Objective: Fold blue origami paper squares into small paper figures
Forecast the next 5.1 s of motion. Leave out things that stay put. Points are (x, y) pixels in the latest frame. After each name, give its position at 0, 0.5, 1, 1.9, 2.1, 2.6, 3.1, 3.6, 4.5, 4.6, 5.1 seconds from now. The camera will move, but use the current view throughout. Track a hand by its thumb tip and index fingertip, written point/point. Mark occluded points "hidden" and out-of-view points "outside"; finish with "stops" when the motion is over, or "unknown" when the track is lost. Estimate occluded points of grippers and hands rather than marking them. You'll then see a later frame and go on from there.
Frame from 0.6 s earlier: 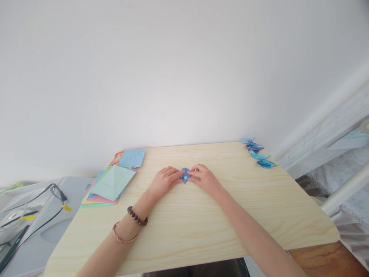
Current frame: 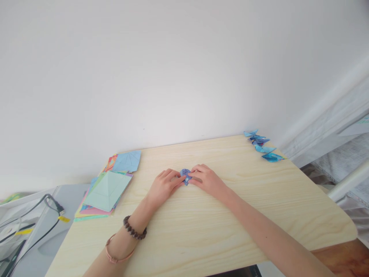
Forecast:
left hand: (182, 184)/(187, 178) (181, 184)/(185, 179) (181, 185)/(185, 181) (181, 183)/(184, 180) (181, 182)/(183, 179) (181, 184)/(183, 180) (184, 187)/(185, 183) (183, 188)/(186, 184) stops

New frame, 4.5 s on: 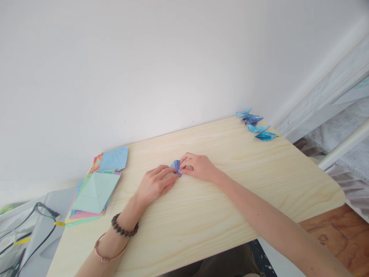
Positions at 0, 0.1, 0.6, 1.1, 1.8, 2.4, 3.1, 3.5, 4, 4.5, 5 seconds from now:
left hand: (173, 181)/(179, 177) (173, 180)/(179, 177) (176, 181)/(180, 177) (177, 181)/(182, 179) (172, 176)/(176, 172) (173, 176)/(177, 168) (172, 171)/(174, 171) (172, 171)/(172, 170) (172, 169)/(172, 171) (173, 170)/(171, 171) (172, 171)/(172, 168)
right hand: (182, 171)/(182, 171) (181, 171)/(182, 171) (182, 170)/(184, 172) (182, 169)/(183, 171) (182, 172)/(178, 171) (182, 171)/(180, 172) (180, 167)/(181, 168) (182, 167)/(182, 168) (182, 165)/(188, 167) (183, 166)/(187, 168) (183, 166)/(190, 162)

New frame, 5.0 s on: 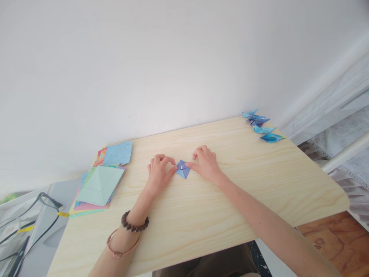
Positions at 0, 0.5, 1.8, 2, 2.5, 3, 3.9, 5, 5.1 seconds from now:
folded blue patterned origami paper: (183, 169) (183, 169) (183, 168) (184, 166) (183, 166) (177, 162) (178, 167) (181, 176) (182, 176)
left hand: (176, 168)/(176, 165) (173, 170)/(184, 169) (178, 174)/(182, 165) (178, 173)/(182, 164) (175, 168)/(178, 164) (170, 163)/(173, 160) (181, 175)/(178, 164) (172, 177)/(179, 174) (173, 177)/(179, 173)
right hand: (187, 164)/(194, 160) (188, 164)/(195, 162) (188, 171)/(183, 164) (190, 169)/(184, 163) (198, 166)/(183, 162) (184, 164)/(179, 160) (182, 166)/(183, 165) (191, 172)/(184, 173) (189, 173)/(184, 172)

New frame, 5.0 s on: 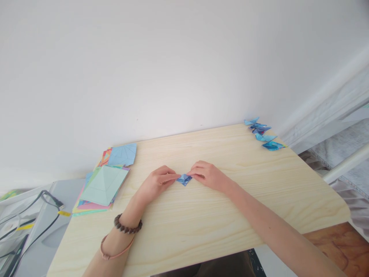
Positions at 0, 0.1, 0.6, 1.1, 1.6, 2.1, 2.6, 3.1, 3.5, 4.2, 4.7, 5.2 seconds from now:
left hand: (175, 180)/(182, 177) (176, 180)/(182, 176) (178, 178)/(182, 177) (179, 178)/(182, 177) (179, 180)/(184, 179) (177, 184)/(184, 181) (174, 186)/(185, 181) (173, 187)/(186, 180) (171, 191)/(188, 182) (171, 192)/(188, 183) (171, 195)/(188, 185) (170, 199)/(189, 186)
right hand: (194, 176)/(187, 176) (192, 176)/(187, 175) (186, 175)/(187, 175) (188, 176)/(188, 178) (194, 178)/(188, 177) (197, 179)/(189, 179) (201, 182)/(190, 178) (202, 185)/(190, 177) stops

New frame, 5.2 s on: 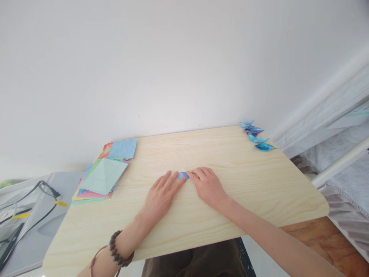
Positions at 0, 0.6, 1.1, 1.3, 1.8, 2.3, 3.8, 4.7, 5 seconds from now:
folded blue patterned origami paper: (183, 176) (183, 177) (181, 167) (181, 164) (185, 165) (182, 163) (180, 167) (181, 168) (178, 166)
left hand: (167, 191)/(185, 179) (168, 189)/(183, 178) (175, 170)/(178, 168) (177, 165)/(180, 163) (184, 170)/(187, 162) (181, 166)/(185, 160) (180, 165)/(182, 163) (180, 166)/(181, 162) (178, 166)/(179, 160)
right hand: (196, 179)/(187, 173) (194, 179)/(185, 172) (186, 165)/(183, 168) (187, 162)/(183, 160) (189, 159)/(188, 161) (185, 162)/(188, 158) (184, 166)/(182, 164) (185, 166)/(181, 164) (186, 167)/(179, 163)

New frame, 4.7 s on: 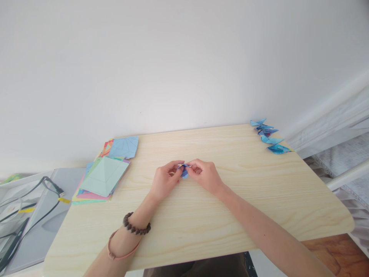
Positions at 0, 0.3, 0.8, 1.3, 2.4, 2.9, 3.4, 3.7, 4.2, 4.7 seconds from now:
left hand: (184, 169)/(185, 163) (181, 169)/(183, 161) (183, 174)/(184, 164) (182, 170)/(184, 167) (184, 171)/(186, 168) (186, 173)/(187, 172) (188, 175)/(186, 169) (189, 176)/(186, 170) (183, 171)/(184, 168) (182, 168)/(183, 169)

